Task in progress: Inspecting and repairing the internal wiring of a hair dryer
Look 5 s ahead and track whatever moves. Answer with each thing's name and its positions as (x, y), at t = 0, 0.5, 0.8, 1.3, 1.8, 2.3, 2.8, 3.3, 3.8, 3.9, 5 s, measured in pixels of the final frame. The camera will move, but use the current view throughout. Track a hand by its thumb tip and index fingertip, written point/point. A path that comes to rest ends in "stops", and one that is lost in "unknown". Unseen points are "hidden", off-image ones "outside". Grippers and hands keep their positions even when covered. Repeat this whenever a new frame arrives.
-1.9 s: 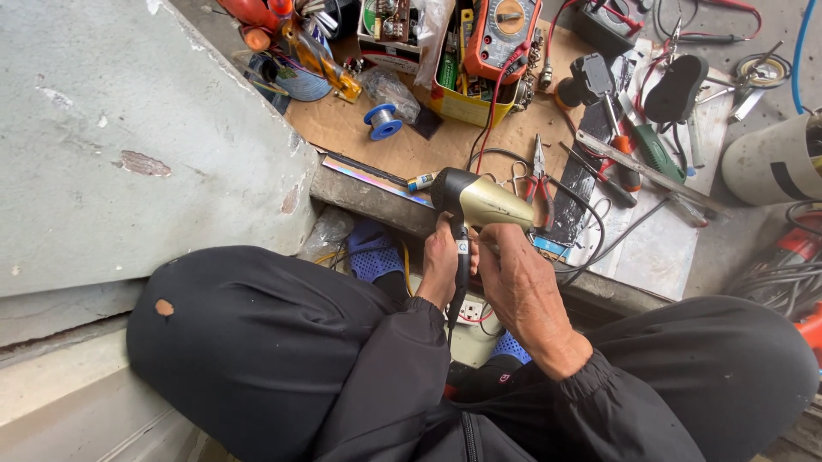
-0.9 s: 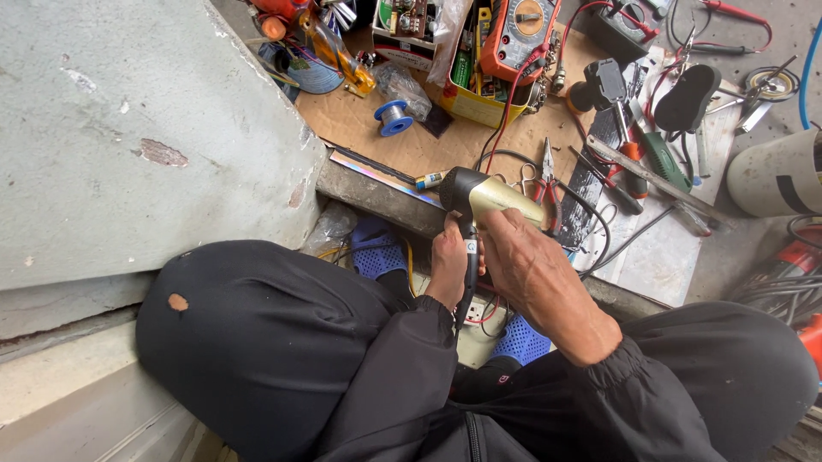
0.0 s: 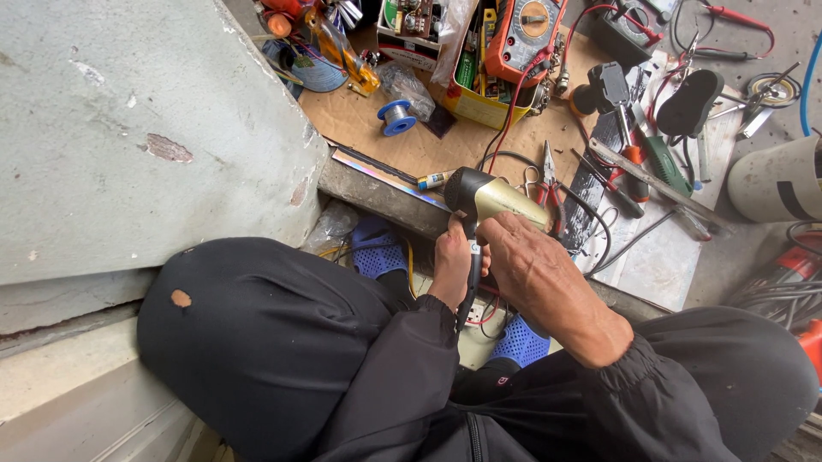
gold and black hair dryer: (485, 201) (484, 202) (486, 203) (483, 203) (471, 207) (478, 213) (416, 190) (440, 190) (456, 203) (453, 204) (459, 197)
small clear-handled screwdriver: hidden hidden hidden (486, 259) (472, 261) (472, 261) (495, 242) (587, 168) (572, 235) stops
black headlamp with orange rim: (602, 89) (602, 89) (602, 89) (602, 89) (602, 89) (602, 89) (602, 89) (602, 89) (620, 79) (637, 74) (526, 329)
left hand: (457, 212)/(481, 243) (458, 212)/(480, 242) (457, 215)/(486, 245) (457, 213)/(482, 247) (445, 203)/(469, 242) (454, 217)/(475, 253) (406, 214)/(438, 229) (417, 215)/(450, 216) (430, 229)/(465, 236) (427, 228)/(464, 235) (434, 225)/(462, 236)
right hand: (494, 247)/(490, 247) (492, 243)/(495, 247) (499, 251)/(497, 253) (518, 277)/(503, 253) (497, 292)/(479, 269) (494, 287)/(478, 267) (514, 265)/(508, 245) (584, 185)/(603, 163) (604, 87)/(634, 70) (621, 80)/(654, 63) (502, 349)/(565, 299)

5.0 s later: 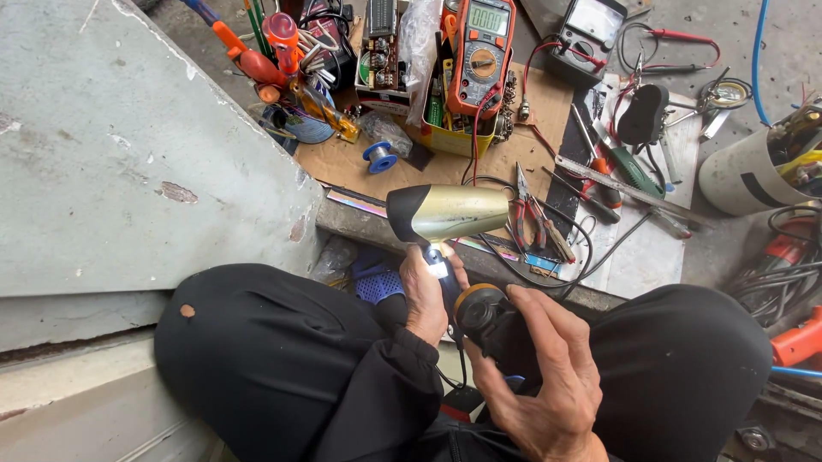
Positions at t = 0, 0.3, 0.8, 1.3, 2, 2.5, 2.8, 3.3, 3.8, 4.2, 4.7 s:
gold and black hair dryer: (439, 216) (443, 217) (446, 217) (441, 217) (439, 216) (434, 217) (435, 219) (412, 228) (413, 235) stops
small clear-handled screwdriver: (556, 237) (556, 237) (556, 237) (556, 237) (556, 237) (556, 237) (556, 237) (580, 243) (489, 301) (480, 305) (474, 304)
black headlamp with orange rim: (492, 323) (487, 328) (482, 331) (479, 323) (657, 268) (656, 244) (663, 249) stops
left hand: (420, 244)/(447, 251) (426, 247)/(449, 251) (436, 247)/(453, 251) (419, 246)/(447, 251) (420, 246)/(452, 247) (420, 242)/(450, 247) (417, 241)/(453, 251) (391, 257)/(425, 263) (392, 264)/(427, 271) stops
right hand: (477, 345)/(520, 293) (465, 346)/(511, 297) (459, 348)/(497, 300) (463, 344)/(493, 295) (653, 269)/(688, 249) (640, 245)/(687, 239) (573, 245)/(581, 235) (580, 250)/(578, 235) (486, 306)/(507, 302) (474, 300)/(490, 297) (462, 300)/(475, 295)

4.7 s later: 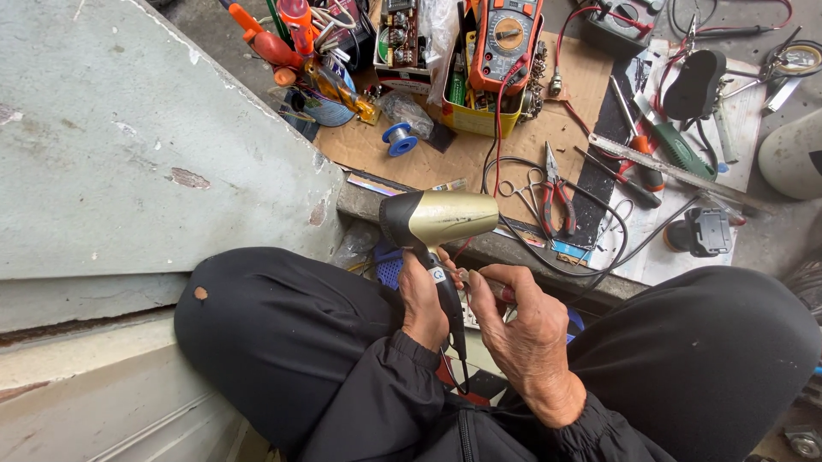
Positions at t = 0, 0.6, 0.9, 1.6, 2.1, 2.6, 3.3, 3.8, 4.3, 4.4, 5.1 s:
gold and black hair dryer: (432, 221) (435, 221) (435, 222) (435, 220) (436, 219) (435, 217) (449, 213) (449, 215) (449, 213) (451, 213) (470, 198)
small clear-handled screwdriver: (487, 285) (486, 279) (486, 274) (485, 272) (490, 275) (490, 275) (467, 263) (461, 265) (459, 261) (463, 259) (504, 244)
left hand: (412, 249)/(442, 252) (415, 247)/(446, 256) (414, 247)/(446, 257) (414, 248)/(447, 255) (414, 246)/(447, 254) (409, 242)/(451, 256) (429, 223)/(462, 248) (428, 224)/(460, 249) (430, 224)/(461, 248) (431, 225)/(462, 249) (454, 219)/(483, 236)
right hand: (474, 281)/(487, 276) (473, 274)/(489, 270) (472, 270)/(487, 269) (474, 272)/(490, 267) (476, 267)/(495, 271) (476, 273)/(478, 268) (473, 264)/(463, 267) (469, 274)/(457, 265) (478, 273)/(463, 261) (460, 270)/(468, 265) (520, 198)/(519, 211)

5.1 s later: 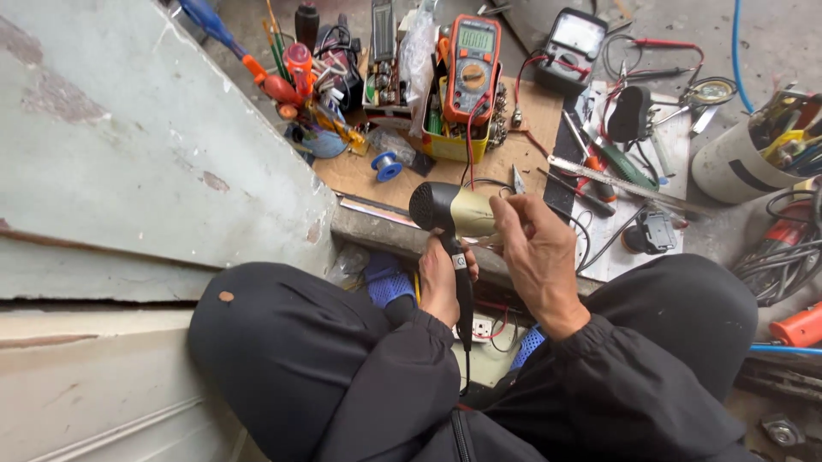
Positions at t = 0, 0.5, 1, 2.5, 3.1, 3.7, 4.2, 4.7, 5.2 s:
gold and black hair dryer: (452, 213) (459, 209) (467, 204) (468, 206) (467, 207) (460, 203) (457, 203) (457, 201) (465, 201)
small clear-handled screwdriver: (485, 241) (482, 226) hidden (486, 220) (506, 219) (496, 217) (492, 217) (497, 220) (502, 223)
left hand: (439, 232)/(466, 246) (440, 224)/(469, 238) (447, 222)/(475, 229) (450, 223)/(476, 231) (450, 223)/(482, 239) (443, 220)/(478, 236) (442, 216)/(478, 237) (444, 219)/(476, 233) (449, 215)/(484, 234)
right hand: (495, 201)/(496, 213) (492, 226)/(491, 195) (484, 209)/(492, 216) (494, 214)/(491, 201) (512, 202)/(514, 198) (506, 212)/(508, 188) (501, 199)/(508, 193) (514, 202)/(512, 198) (513, 210)/(511, 221)

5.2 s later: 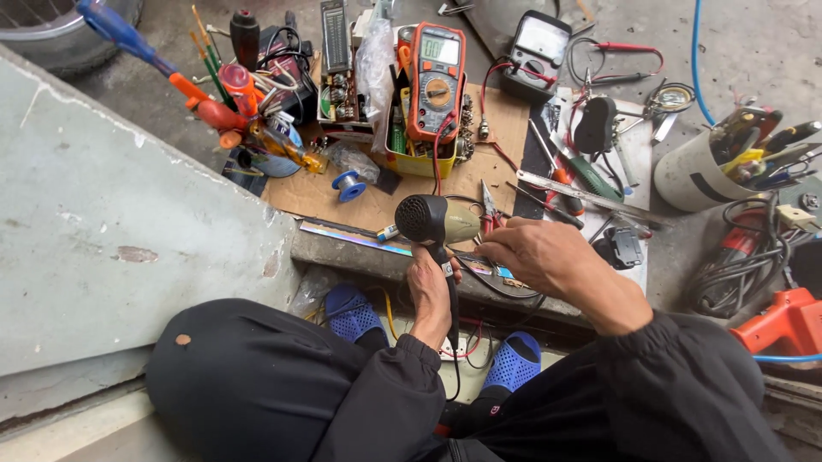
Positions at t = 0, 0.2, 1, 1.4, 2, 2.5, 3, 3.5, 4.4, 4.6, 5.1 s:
gold and black hair dryer: (434, 223) (460, 210) (478, 182) (492, 172) (523, 169) (465, 203) (425, 229) (415, 228) (430, 216) (429, 223) (467, 226)
small clear-handled screwdriver: (473, 254) (483, 247) (500, 210) (504, 210) (531, 214) (546, 232) (560, 249) stops
left hand: (418, 239)/(456, 258) (441, 217)/(477, 245) (463, 194)/(491, 215) (475, 187)/(495, 212) (516, 187)/(508, 206) (453, 230)/(478, 243) (411, 254)/(445, 260) (403, 254)/(437, 257) (411, 243)/(445, 243) (415, 249)/(447, 251) (447, 264)/(473, 261)
right hand: (483, 244)/(482, 251) (496, 242)/(504, 255) (505, 213)/(511, 219) (510, 217)/(522, 217) (535, 222)/(535, 219) (540, 219)/(542, 204) (524, 201)/(528, 204) (504, 170)/(502, 159) (488, 249)/(469, 267) (453, 295)/(456, 279) (473, 301)/(459, 290)

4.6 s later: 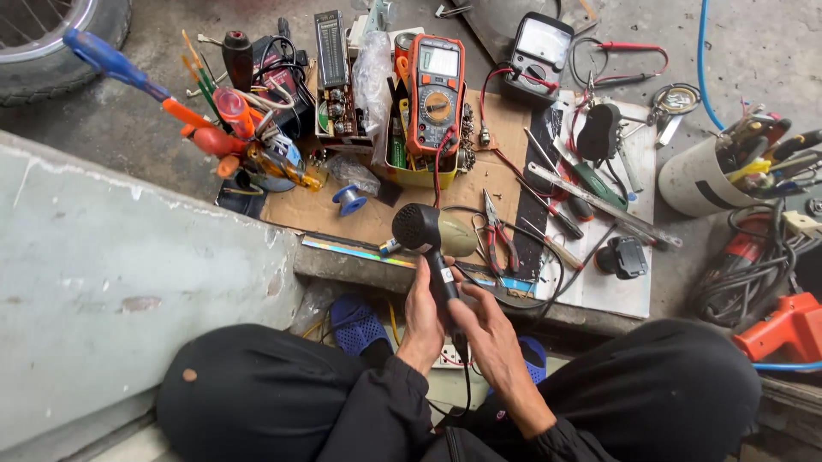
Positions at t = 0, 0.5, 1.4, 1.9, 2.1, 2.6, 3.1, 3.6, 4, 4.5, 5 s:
gold and black hair dryer: (430, 235) (469, 239) (454, 252) (447, 258) (449, 254) (460, 251) (461, 248) (458, 248) (458, 247) (448, 250) (415, 265)
left hand: (417, 260)/(449, 261) (450, 279)/(476, 274) (457, 293)/(467, 278) (455, 301)/(479, 297) (454, 297)/(468, 296) (463, 288)/(461, 281) (463, 288)/(462, 279) (462, 287)/(463, 277) (462, 287)/(465, 278) (464, 286)/(468, 274) (450, 284)/(438, 269)
right hand: (456, 308)/(458, 290) (477, 315)/(462, 303) (509, 311)/(469, 332) (499, 316)/(480, 343) (495, 317)/(473, 343) (491, 315)/(464, 331) (494, 311)/(463, 329) (495, 309)/(464, 327) (499, 307)/(465, 327) (505, 294)/(470, 343) (486, 320)/(487, 301)

